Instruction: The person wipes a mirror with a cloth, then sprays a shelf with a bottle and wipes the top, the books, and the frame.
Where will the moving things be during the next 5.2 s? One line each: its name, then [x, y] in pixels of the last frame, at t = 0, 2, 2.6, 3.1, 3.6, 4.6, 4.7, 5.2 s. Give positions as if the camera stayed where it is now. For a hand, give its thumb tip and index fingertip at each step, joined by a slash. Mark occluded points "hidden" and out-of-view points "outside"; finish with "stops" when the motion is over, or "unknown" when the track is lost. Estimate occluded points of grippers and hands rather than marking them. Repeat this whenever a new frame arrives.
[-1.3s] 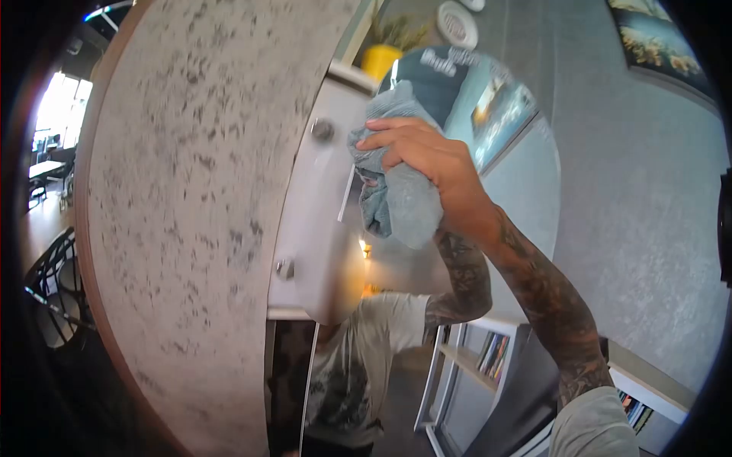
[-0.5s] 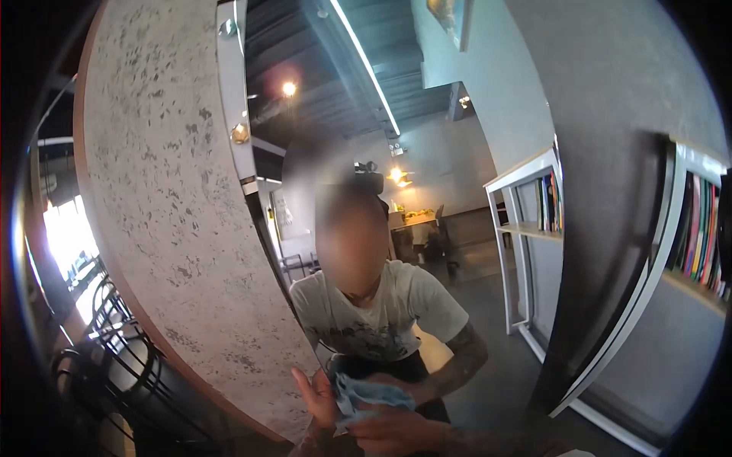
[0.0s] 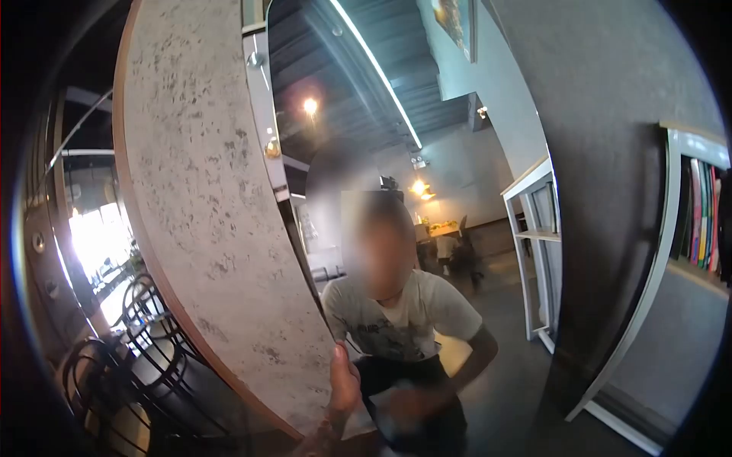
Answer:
light blue cleaning cloth: [395, 420] [576, 384] [540, 372] outside outside [568, 422] [590, 404] [413, 272]
left hand: [330, 343]/[344, 334] [319, 344]/[318, 329] [310, 344]/[301, 325] [315, 343]/[316, 322] [319, 344]/[309, 323] [337, 335]/[355, 350] [337, 338]/[356, 355] [323, 338]/[345, 347]
right hand: outside/[386, 448] [569, 397]/[572, 388] [533, 375]/[543, 366] outside/[491, 454] outside [601, 454]/[603, 442] [588, 420]/[596, 401] [419, 284]/[415, 281]

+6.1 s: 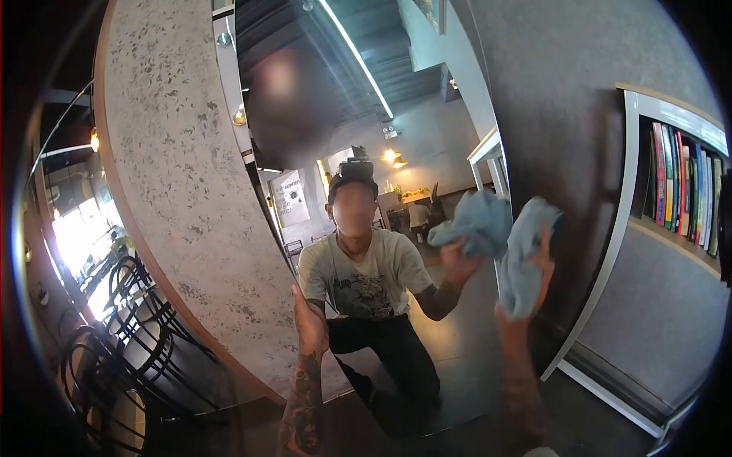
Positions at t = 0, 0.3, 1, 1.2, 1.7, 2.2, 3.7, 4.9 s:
light blue cleaning cloth: [524, 257] [368, 272] [469, 264] [504, 202] [274, 271] [519, 167] [259, 174] [202, 165]
left hand: [292, 287]/[314, 303] [288, 290]/[311, 287] [286, 289]/[305, 290] [289, 291]/[307, 291] [291, 285]/[311, 282] [294, 288]/[310, 285] [294, 288]/[316, 288] [293, 290]/[316, 306]
right hand: [514, 264]/[526, 255] [354, 293]/[370, 280] [430, 272]/[451, 254] [485, 214]/[505, 201] [267, 310]/[272, 290] [499, 181]/[520, 163] [252, 199]/[259, 161] [221, 160]/[226, 135]

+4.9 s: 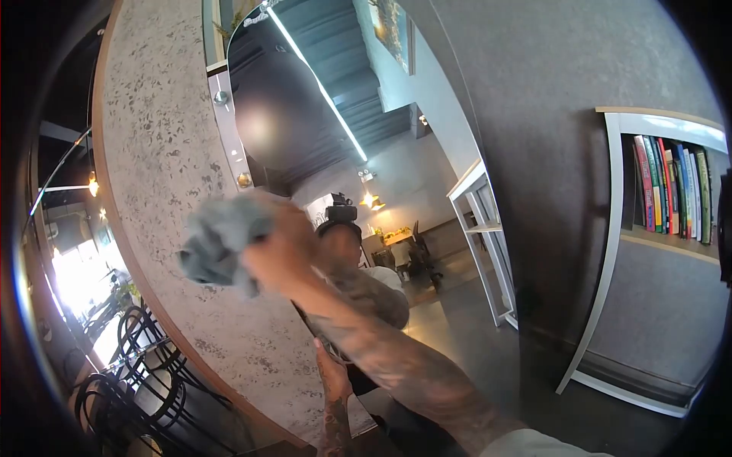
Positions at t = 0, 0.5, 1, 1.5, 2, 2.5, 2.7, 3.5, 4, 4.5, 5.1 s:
light blue cleaning cloth: [223, 240] [285, 249] [415, 226] [346, 225] [342, 243] [352, 271] [345, 259] [462, 290] [352, 368] [454, 356] [527, 376]
left hand: [311, 342]/[334, 354] [314, 341]/[328, 335] [314, 340]/[339, 344] [318, 340]/[338, 351] [316, 340]/[340, 344] [315, 339]/[338, 341] [317, 339]/[338, 339] [315, 338]/[328, 333] [312, 348]/[316, 337] [306, 348]/[320, 344] [306, 344]/[300, 326]
right hand: [240, 234]/[243, 210] [287, 281]/[282, 248] [380, 253]/[419, 225] [343, 255]/[345, 234] [342, 279]/[341, 257] [350, 302]/[350, 276] [340, 290]/[343, 256] [444, 311]/[465, 278] [361, 356]/[347, 347] [439, 363]/[452, 353] [503, 390]/[510, 384]

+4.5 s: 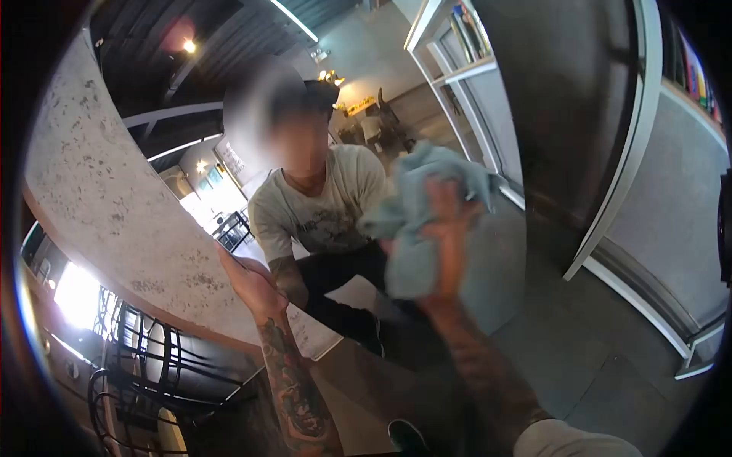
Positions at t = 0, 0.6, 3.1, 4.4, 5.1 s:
light blue cleaning cloth: [423, 226] [539, 259] hidden hidden hidden
left hand: [215, 250]/[232, 239] [204, 245]/[206, 222] unknown
right hand: [400, 240]/[419, 221] [506, 278]/[516, 269] unknown

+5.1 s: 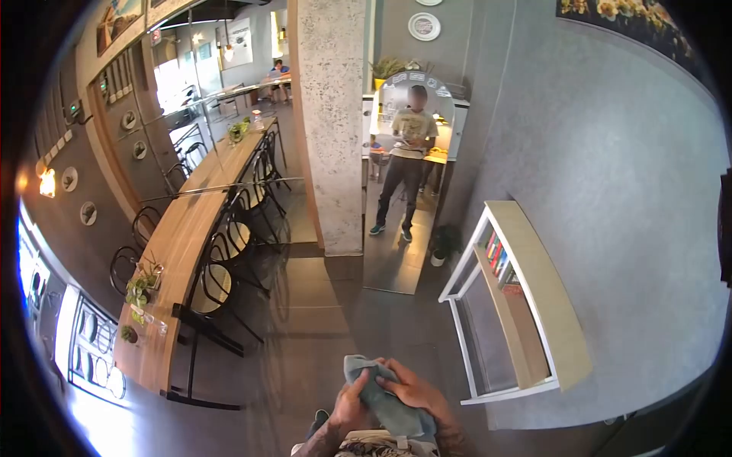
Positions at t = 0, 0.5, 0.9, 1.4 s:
light blue cleaning cloth: [383, 398] [253, 375] [183, 347] [302, 347]
left hand: [365, 373]/[379, 368] [231, 369]/[239, 359] [153, 314]/[149, 318] [163, 301]/[152, 301]
right hand: [378, 380]/[375, 371] [251, 341]/[254, 339] [191, 330]/[198, 334] [306, 361]/[316, 359]

